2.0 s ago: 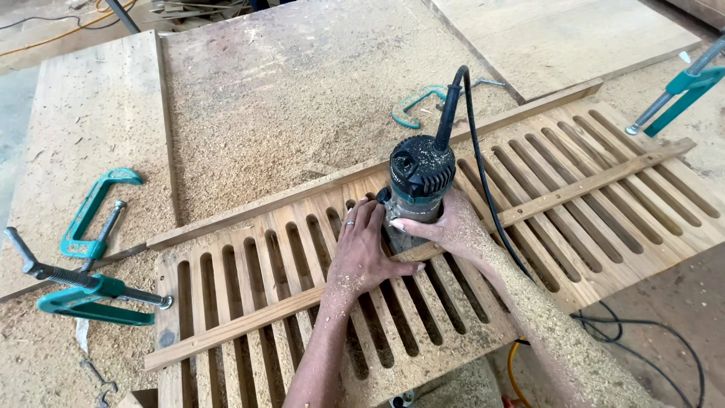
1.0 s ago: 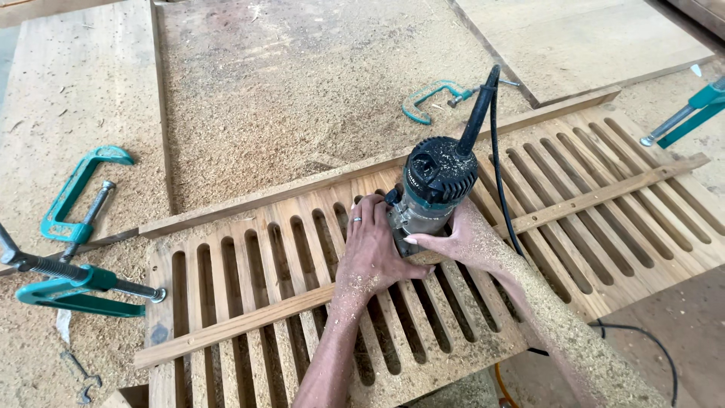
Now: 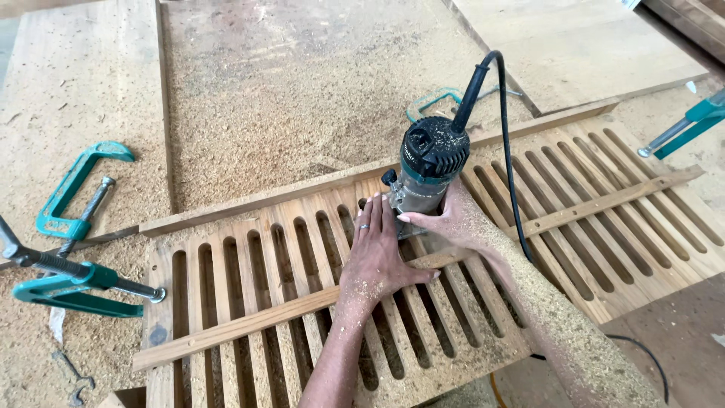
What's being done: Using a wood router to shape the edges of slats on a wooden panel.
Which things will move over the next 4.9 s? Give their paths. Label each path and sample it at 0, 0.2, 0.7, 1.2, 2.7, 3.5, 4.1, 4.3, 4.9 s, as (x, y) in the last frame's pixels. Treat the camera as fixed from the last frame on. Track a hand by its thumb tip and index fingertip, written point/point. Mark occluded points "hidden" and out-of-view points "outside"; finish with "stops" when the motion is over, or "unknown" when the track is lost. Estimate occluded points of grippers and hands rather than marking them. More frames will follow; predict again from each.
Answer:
black and teal corded wood router: (428, 172) (426, 167) (417, 152) (434, 179) (415, 152) (428, 172) (432, 180) (430, 175) (438, 188)
left hand: (439, 279)/(387, 198) (439, 280)/(385, 198) (439, 281)/(384, 199) (364, 229)/(380, 195) (400, 217)/(382, 188) (412, 227)/(396, 205) (422, 252)/(424, 243) (458, 288)/(465, 257) (432, 291)/(395, 222)
right hand: (407, 218)/(422, 162) (403, 213)/(419, 159) (391, 199)/(411, 144) (405, 223)/(416, 177) (395, 196)/(407, 152) (405, 193)/(422, 156) (411, 200)/(429, 159) (404, 192)/(424, 153) (414, 209)/(432, 168)

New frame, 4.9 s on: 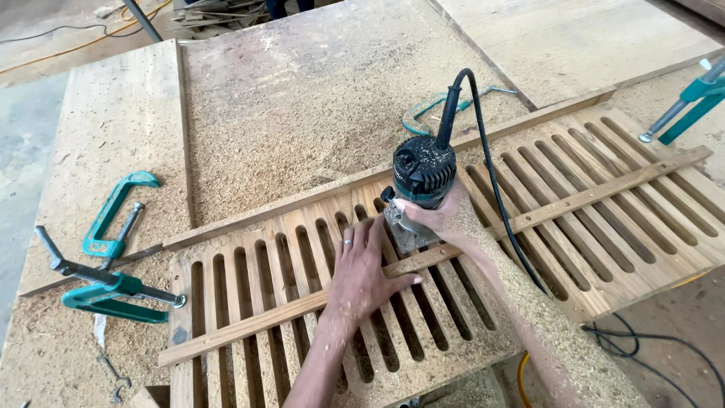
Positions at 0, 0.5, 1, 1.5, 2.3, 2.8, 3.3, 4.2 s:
black and teal corded wood router: (420, 188) (424, 198) (411, 169) (401, 153) (422, 184) (414, 176) (402, 160) (400, 152)
left hand: (420, 286)/(383, 223) (420, 276)/(386, 216) (423, 277)/(376, 205) (423, 275)/(374, 203) (408, 259)/(392, 224) (406, 248)/(389, 213) (399, 234)/(386, 208) (405, 214)/(392, 206)
right hand: (397, 209)/(414, 169) (395, 217)/(416, 176) (387, 191)/(411, 150) (378, 168)/(407, 133) (379, 200)/(396, 172) (379, 191)/(396, 162) (372, 168)/(387, 149) (357, 166)/(373, 162)

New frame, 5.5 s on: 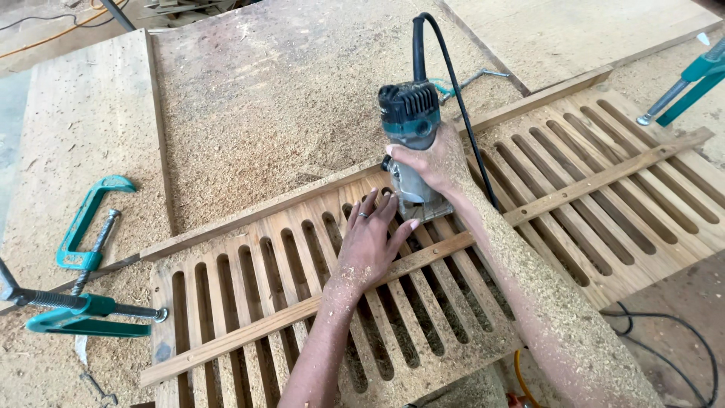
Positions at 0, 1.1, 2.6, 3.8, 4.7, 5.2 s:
black and teal corded wood router: (412, 143) (428, 156) (415, 139) (426, 156) (426, 162) (424, 162)
left hand: (420, 219)/(397, 199) (412, 227)/(391, 195) (400, 208)/(379, 178) (442, 264)/(393, 194) (457, 286)/(445, 237) (471, 268)/(469, 233)
right hand: (383, 152)/(399, 133) (381, 175)/(404, 145) (376, 163)/(395, 130) (397, 198)/(418, 153) (396, 205)/(418, 157) (392, 203)/(416, 158)

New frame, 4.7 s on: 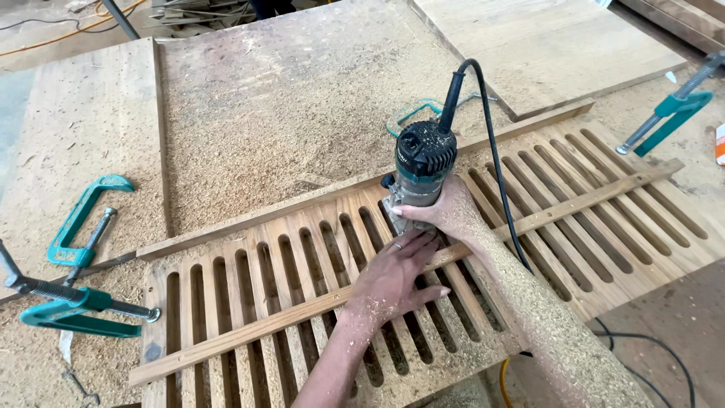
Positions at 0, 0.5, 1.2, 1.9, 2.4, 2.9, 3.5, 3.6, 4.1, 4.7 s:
black and teal corded wood router: (420, 176) (418, 175) (426, 182) (425, 182) (424, 181) (434, 195) (435, 195) (437, 196) (435, 195) (431, 187)
left hand: (446, 294)/(436, 248) (460, 276)/(459, 244) (434, 277)/(392, 202) (445, 289)/(419, 244) (417, 283)/(396, 233) (431, 277)/(397, 211) (431, 277)/(397, 215) (430, 276)/(397, 214) (428, 276)/(394, 214) (429, 277)/(390, 208)
right hand: (390, 215)/(413, 170) (387, 213)/(411, 172) (396, 223)/(419, 178) (391, 222)/(415, 178) (395, 222)/(418, 180) (405, 236)/(424, 191) (402, 230)/(418, 181) (394, 227)/(413, 183) (399, 226)/(411, 192) (387, 223)/(405, 183)

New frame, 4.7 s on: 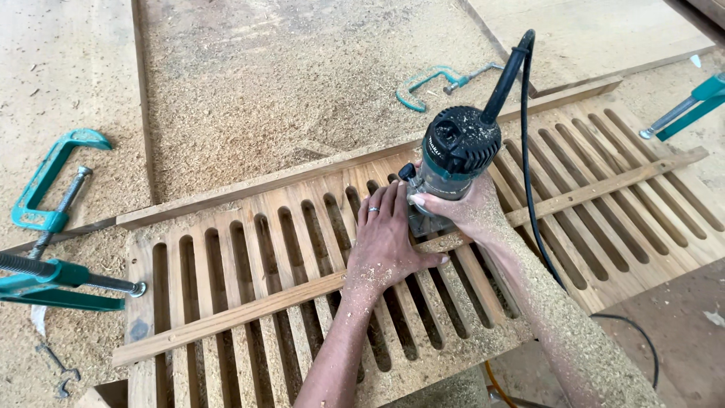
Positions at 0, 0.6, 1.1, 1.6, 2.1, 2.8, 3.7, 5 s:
black and teal corded wood router: (452, 165) (446, 153) (433, 134) (438, 142) (446, 154) (439, 144) (437, 139) (433, 127)
left hand: (444, 262)/(403, 186) (444, 263)/(397, 185) (446, 263)/(396, 184) (440, 283)/(397, 203) (416, 232)/(398, 190) (380, 176)/(388, 167) (377, 183)/(382, 171) (409, 194)/(390, 162)
right hand: (400, 202)/(422, 159) (402, 188)/(415, 152) (390, 173)/(412, 132) (399, 176)/(422, 135) (406, 187)/(429, 148) (395, 180)/(417, 137) (386, 173)/(410, 133) (396, 150)/(416, 114)

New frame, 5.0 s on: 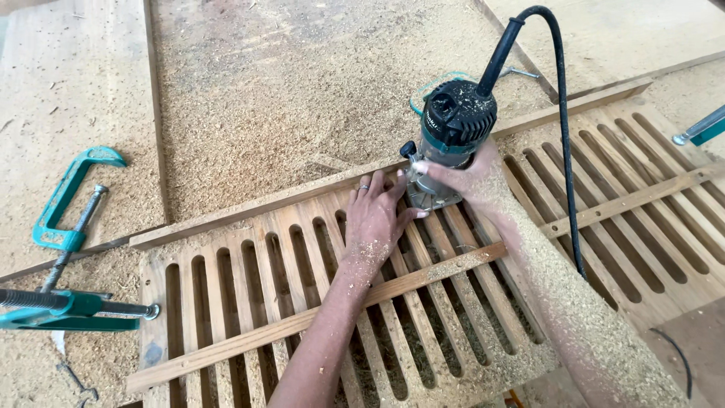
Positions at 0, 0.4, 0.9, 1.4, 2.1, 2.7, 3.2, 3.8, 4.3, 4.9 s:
black and teal corded wood router: (450, 141) (458, 155) (469, 172) (463, 169) (458, 165) (463, 171) (480, 192) (468, 183) (447, 144) (458, 148)
left hand: (425, 211)/(405, 176) (399, 197)/(397, 184) (389, 205)/(394, 182) (485, 286)/(497, 258) (490, 292)/(496, 250) (455, 301)/(426, 243) (465, 287)/(428, 211) (468, 288)/(417, 208) (474, 288)/(415, 203) (477, 292)/(424, 205)
right hand: (411, 167)/(432, 127) (415, 168)/(437, 136) (422, 190)/(438, 161) (417, 187)/(444, 152) (418, 184)/(442, 144) (427, 193)/(452, 148) (432, 213)/(453, 174) (419, 196)/(445, 161) (404, 153)/(430, 124) (406, 164)/(431, 123)

